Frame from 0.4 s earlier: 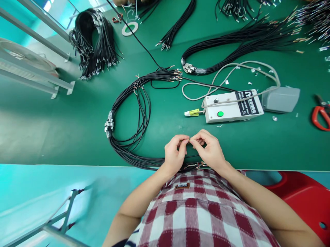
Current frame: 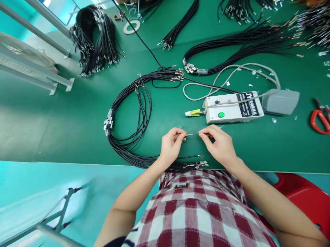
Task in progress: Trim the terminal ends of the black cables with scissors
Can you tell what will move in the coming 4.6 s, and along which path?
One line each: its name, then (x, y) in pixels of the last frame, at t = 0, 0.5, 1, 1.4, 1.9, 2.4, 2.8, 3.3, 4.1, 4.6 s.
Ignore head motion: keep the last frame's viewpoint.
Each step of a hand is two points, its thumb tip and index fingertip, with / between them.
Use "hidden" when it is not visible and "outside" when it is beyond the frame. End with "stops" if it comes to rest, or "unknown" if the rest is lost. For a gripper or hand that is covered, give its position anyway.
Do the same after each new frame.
black cable with stripped wire ends: (186, 135) (188, 133) (188, 134) (183, 119) (182, 115) (183, 115) (184, 115) (166, 105) hidden hidden
black cable with stripped wire ends: (196, 156) (196, 156) (196, 156) (196, 156) (196, 156) (196, 156) (196, 156) (196, 156) (197, 146) (191, 140)
left hand: (186, 133)/(186, 135) (186, 131)/(188, 134) (186, 131)/(187, 134) (183, 117)/(183, 118) (183, 112)/(183, 114) (183, 113)/(184, 114) (183, 112)/(184, 114) (163, 105)/(162, 102) (195, 149)/(196, 150) (190, 142)/(191, 144)
right hand: (197, 135)/(197, 135) (191, 131)/(195, 134) (189, 133)/(191, 142) (198, 114)/(194, 114) (196, 109)/(201, 117) (195, 110)/(194, 115) (227, 125)/(224, 124) (218, 131)/(217, 129) (208, 140)/(206, 137) (193, 140)/(194, 141)

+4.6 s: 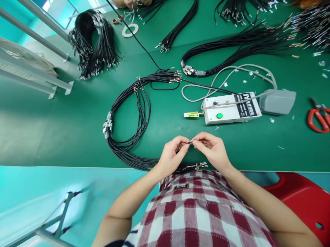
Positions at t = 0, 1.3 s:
left hand: (190, 144)/(190, 145) (189, 136)/(186, 139)

